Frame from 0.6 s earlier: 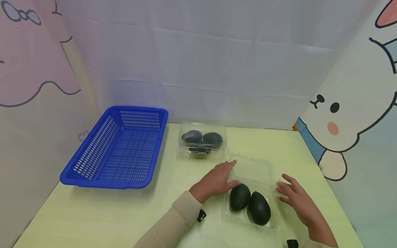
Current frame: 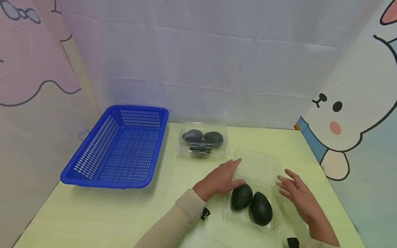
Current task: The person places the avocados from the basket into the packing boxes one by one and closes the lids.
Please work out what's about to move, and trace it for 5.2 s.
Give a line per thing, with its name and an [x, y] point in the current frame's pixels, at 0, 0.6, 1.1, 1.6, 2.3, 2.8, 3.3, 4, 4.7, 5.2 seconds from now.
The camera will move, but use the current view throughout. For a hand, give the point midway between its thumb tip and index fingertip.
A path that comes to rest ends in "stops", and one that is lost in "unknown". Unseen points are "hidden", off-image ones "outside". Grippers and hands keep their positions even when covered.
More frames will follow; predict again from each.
clear plastic clamshell box: [254, 192] [257, 187] [258, 189] [258, 193] [258, 199] [255, 195] [253, 190] stops
left hand: [242, 170] [242, 159] [241, 155] [244, 163] [239, 175] [236, 180] [234, 182] [232, 187] [233, 186] [224, 176]
right hand: [283, 173] [293, 169] [298, 170] [293, 179] [289, 198] [282, 200] [275, 200] [271, 202] [271, 203] unknown

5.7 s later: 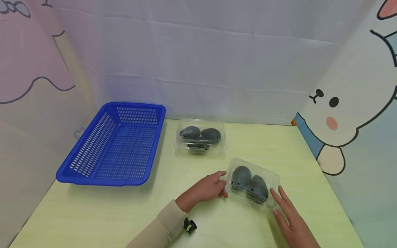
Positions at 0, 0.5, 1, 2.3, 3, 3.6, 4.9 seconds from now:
right hand: [269, 199] [271, 198] [274, 195] [277, 197] [275, 198] stops

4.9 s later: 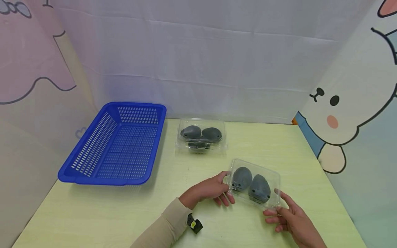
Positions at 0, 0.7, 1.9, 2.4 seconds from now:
right hand: [275, 199] [275, 199] [277, 193] [279, 189]

